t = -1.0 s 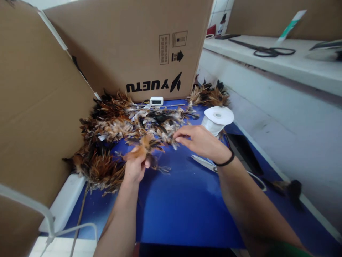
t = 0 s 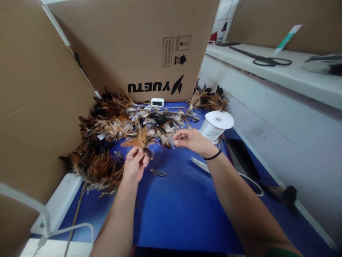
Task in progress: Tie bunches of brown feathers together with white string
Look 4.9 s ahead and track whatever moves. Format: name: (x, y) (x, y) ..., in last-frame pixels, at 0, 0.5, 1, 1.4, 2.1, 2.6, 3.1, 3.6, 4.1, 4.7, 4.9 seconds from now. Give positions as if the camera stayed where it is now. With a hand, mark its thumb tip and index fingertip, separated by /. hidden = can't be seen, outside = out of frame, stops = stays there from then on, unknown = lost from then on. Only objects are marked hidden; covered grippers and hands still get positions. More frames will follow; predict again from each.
bunch of brown feathers: (141, 143) (143, 145) (154, 145) (156, 147) (157, 155) (158, 155) (157, 155) (157, 155) (158, 155) (153, 152) (148, 152)
tan feather with pale fluff: (169, 141) (165, 135) (181, 132) hidden hidden hidden hidden hidden hidden hidden hidden
left hand: (146, 150)/(142, 153) (148, 152)/(144, 157) (150, 150)/(151, 154) (152, 150)/(152, 156) (155, 155)/(155, 162) (156, 155)/(156, 163) (156, 155)/(156, 162) (157, 155)/(156, 162) (157, 154)/(156, 162) (153, 157)/(149, 160) (150, 156)/(145, 162)
right hand: (174, 143)/(174, 141) (164, 145)/(168, 144) (171, 143)/(172, 140) (163, 153)/(158, 156) (160, 151)/(157, 154) (160, 153)/(157, 155) (159, 153)/(156, 157) (160, 153)/(155, 156) (160, 152)/(155, 158) (174, 132)/(170, 130) (175, 134)/(172, 131)

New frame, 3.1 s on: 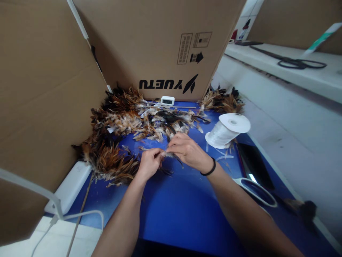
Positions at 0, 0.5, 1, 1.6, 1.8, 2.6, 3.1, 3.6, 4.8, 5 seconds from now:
bunch of brown feathers: (166, 153) (166, 152) (167, 152) (163, 149) (159, 148) (137, 134) (137, 134) (140, 133) stops
thin gray-brown feather: hidden hidden hidden hidden hidden hidden hidden (166, 137) (169, 149) (175, 142)
left hand: (165, 152)/(164, 160) (166, 152)/(164, 160) (166, 151)/(164, 159) (163, 154)/(159, 157) (160, 152)/(154, 158) (149, 146)/(143, 150) (148, 145)/(142, 150) (146, 142)/(143, 149) (148, 142)/(143, 147) (149, 143)/(146, 147)
right hand: (169, 150)/(165, 154) (169, 150)/(164, 153) (170, 150)/(164, 155) (187, 130)/(183, 128) (188, 133)/(185, 130) (178, 142)/(177, 145) (179, 140)/(172, 139) (167, 130)/(164, 131) (177, 152)/(176, 155) (184, 144)/(179, 143)

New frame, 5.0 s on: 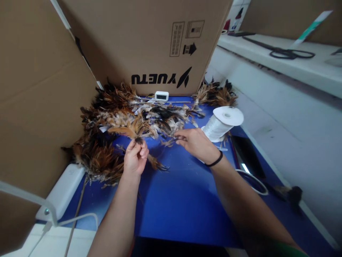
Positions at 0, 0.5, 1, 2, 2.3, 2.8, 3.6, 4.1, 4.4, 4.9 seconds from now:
bunch of brown feathers: (134, 131) (143, 135) (150, 140) (159, 138) (160, 137) (159, 137) (161, 136) (159, 137) (150, 134) (146, 135)
left hand: (143, 141)/(140, 146) (150, 145)/(145, 151) (152, 148)/(150, 154) (154, 144)/(155, 148) (154, 145)/(156, 148) (155, 145)/(158, 148) (159, 146)/(161, 149) (154, 143)/(155, 150) (149, 145)/(149, 151) (147, 146)/(144, 154)
right hand: (180, 141)/(174, 139) (174, 136)/(172, 137) (171, 142)/(167, 143) (169, 142)/(160, 142) (167, 140)/(161, 142) (164, 142)/(161, 142) (163, 143)/(160, 145) (181, 136)/(178, 134) (189, 152)/(187, 150) (209, 171)/(206, 170)

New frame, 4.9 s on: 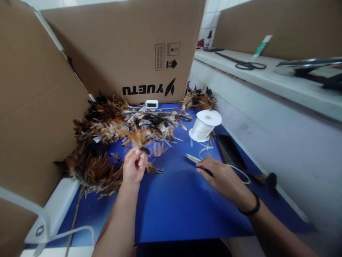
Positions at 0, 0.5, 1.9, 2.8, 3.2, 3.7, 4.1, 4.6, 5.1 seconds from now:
bunch of brown feathers: (139, 141) (140, 138) (141, 137) (148, 139) (150, 139) (149, 138) (142, 136) (147, 138) (149, 138)
piece of white string: (203, 151) (203, 151) (209, 154) (160, 142) (158, 144) (156, 144) (160, 137) (171, 129) (178, 128)
left hand: (141, 151)/(139, 158) (143, 151)/(139, 158) (144, 150)/(141, 156) (148, 149)/(146, 151) (149, 148)/(147, 149) (148, 148)/(147, 148) (145, 148)/(144, 148) (149, 148)/(147, 148) (150, 148)/(149, 148)
right hand: (199, 169)/(196, 168) (209, 152)/(206, 153) (209, 156)/(208, 161) (166, 140)/(167, 144) (162, 142)/(166, 145) (160, 142)/(163, 145) (171, 128)/(172, 129) (189, 110)/(188, 112) (208, 105)/(209, 107)

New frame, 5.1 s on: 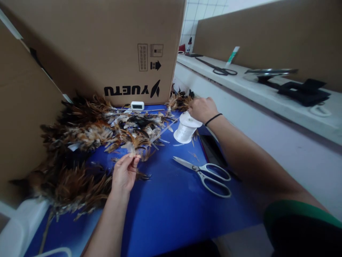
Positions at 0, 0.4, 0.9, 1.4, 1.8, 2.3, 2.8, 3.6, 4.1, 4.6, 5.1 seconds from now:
bunch of brown feathers: (133, 143) (133, 142) (131, 143) (138, 147) (147, 153) (154, 158) (148, 150) (149, 149) (143, 149) (141, 148) (144, 150)
piece of white string: (163, 131) (165, 131) (162, 144) (180, 156) (187, 155) (143, 156) (144, 161) (160, 164) (141, 158) (139, 155) (157, 175)
left hand: (135, 154)/(133, 154) (135, 154)/(133, 154) (133, 154)/(132, 154) (137, 155)/(136, 156) (145, 160)/(148, 163) (148, 163)/(151, 166) (140, 158)/(144, 161) (142, 158)/(144, 159) (138, 158)/(143, 159) (138, 160)/(141, 155) (142, 161)/(144, 154)
right hand: (191, 107)/(192, 109) (195, 106)/(194, 108) (202, 143)/(195, 137) (143, 162)/(142, 158) (151, 163)/(150, 165) (145, 156)/(147, 156) (148, 162)/(149, 167) (145, 157)/(147, 155) (144, 159)/(141, 163) (139, 154)/(138, 158) (143, 153)/(148, 158)

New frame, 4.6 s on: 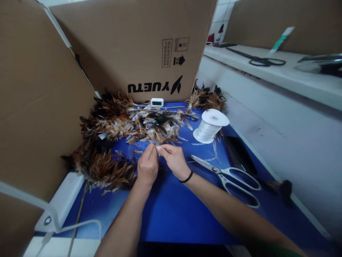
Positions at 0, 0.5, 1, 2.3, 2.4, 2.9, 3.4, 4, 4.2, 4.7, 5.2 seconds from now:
bunch of brown feathers: (159, 142) (163, 144) (163, 144) (166, 147) (166, 148) (167, 148) (169, 151) (171, 154) (171, 154) stops
piece of white string: (157, 148) (175, 169) (176, 167) (183, 171) (184, 171) (187, 168) (187, 166) (174, 160) (174, 160) (170, 157) (170, 148)
left hand: (157, 153)/(159, 148) (161, 155)/(163, 148) (158, 149)/(159, 150) (164, 155)/(166, 154) (164, 155)/(166, 154) (165, 154)/(166, 155) (170, 156)/(168, 156) (173, 161)/(170, 160) (175, 162)/(171, 160) (178, 165)/(172, 162) (174, 160)/(169, 159)
right hand: (158, 147)/(156, 151) (162, 146)/(166, 152) (162, 147)/(167, 152) (165, 154)/(171, 154) (165, 154)/(172, 154) (168, 155)/(169, 157) (172, 157)/(171, 159) (178, 156)/(176, 160) (178, 156)/(176, 160) (173, 155)/(172, 160) (177, 148)/(175, 148)

